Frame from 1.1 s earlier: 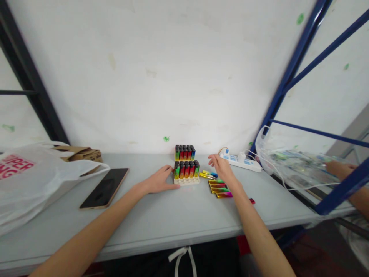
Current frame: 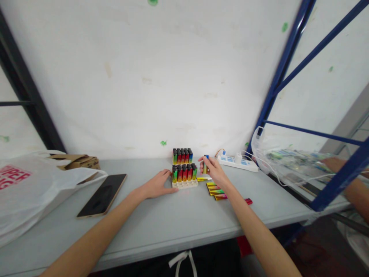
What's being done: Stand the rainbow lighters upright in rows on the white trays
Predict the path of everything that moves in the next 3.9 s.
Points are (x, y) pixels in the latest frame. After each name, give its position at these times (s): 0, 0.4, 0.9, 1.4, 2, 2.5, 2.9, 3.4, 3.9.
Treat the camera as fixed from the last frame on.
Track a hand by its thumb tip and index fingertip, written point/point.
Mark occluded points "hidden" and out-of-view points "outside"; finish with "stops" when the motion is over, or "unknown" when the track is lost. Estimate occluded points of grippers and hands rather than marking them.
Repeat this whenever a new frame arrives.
blue and gold lighter: (206, 164) (201, 169) (201, 169) (200, 169) (187, 175) (177, 179) stops
silver and gold lighter: (204, 179) (204, 179) (204, 179) (204, 179) (204, 179) (204, 179) (204, 179) (200, 178) (201, 170)
right hand: (203, 157)/(199, 161) (194, 166)/(200, 175) (195, 165)/(200, 175) (194, 166)/(197, 173) (182, 176)/(186, 181) (175, 181)/(179, 179) (177, 178)/(183, 183) (201, 178)/(201, 178) (198, 165)/(202, 170)

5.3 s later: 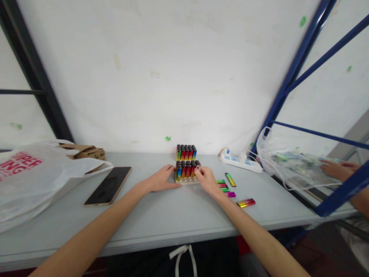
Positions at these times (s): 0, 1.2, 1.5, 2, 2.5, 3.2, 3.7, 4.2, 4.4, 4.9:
silver and gold lighter: (198, 168) (184, 173) stops
green and gold lighter: (231, 179) (231, 179) (231, 179) (231, 179) (222, 169) (202, 168) (199, 170) (195, 168) (194, 171) (189, 172)
right hand: (194, 169)/(199, 176) (182, 174)/(187, 176) (181, 174)/(187, 173) (194, 168)/(200, 174) (217, 165)/(217, 166) (197, 165)/(200, 175) (193, 167)/(197, 176) (190, 168)/(192, 170) stops

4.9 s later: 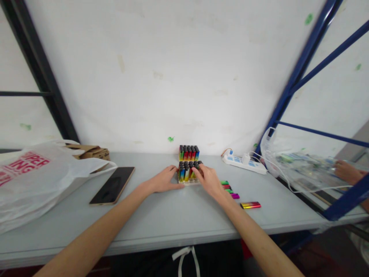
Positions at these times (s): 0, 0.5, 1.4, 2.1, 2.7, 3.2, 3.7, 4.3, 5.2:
green and gold lighter: (224, 183) (224, 183) (218, 180) (211, 170) (213, 168) (210, 159) (212, 158) (211, 165) (208, 163)
red and gold lighter: (226, 187) (226, 187) (220, 185) (212, 175) stops
green and gold lighter: (229, 191) (229, 191) (223, 189) (215, 179) stops
magenta and gold lighter: (234, 196) (234, 196) (225, 194) (222, 187) (219, 182) stops
red and gold lighter: (251, 205) (251, 205) (230, 198) (226, 191) (222, 185) stops
right hand: (193, 169)/(196, 174) (190, 175)/(197, 180) (222, 201)/(221, 180) (212, 178)/(207, 170) (207, 168)/(213, 166) (207, 157)/(209, 150) (208, 155)/(208, 163) (206, 162)/(210, 171) (204, 162)/(203, 165)

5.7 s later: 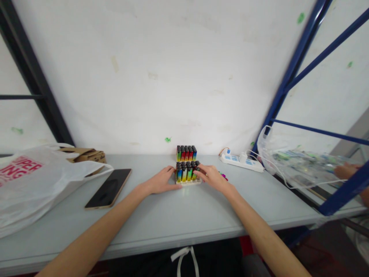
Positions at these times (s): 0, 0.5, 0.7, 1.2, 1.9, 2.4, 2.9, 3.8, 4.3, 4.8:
red and gold lighter: (210, 175) (210, 175) (210, 175) (208, 170) (210, 161) (208, 166) (207, 167) (201, 170) (199, 173) (199, 173)
right hand: (194, 172)/(197, 176) (196, 169)/(203, 177) (209, 162)/(211, 165) (205, 170)/(206, 162) (209, 155)/(207, 162) (207, 163)/(210, 172) (207, 163)/(210, 172) (200, 164)/(201, 167) (202, 165)/(202, 164) (209, 172)/(212, 169)

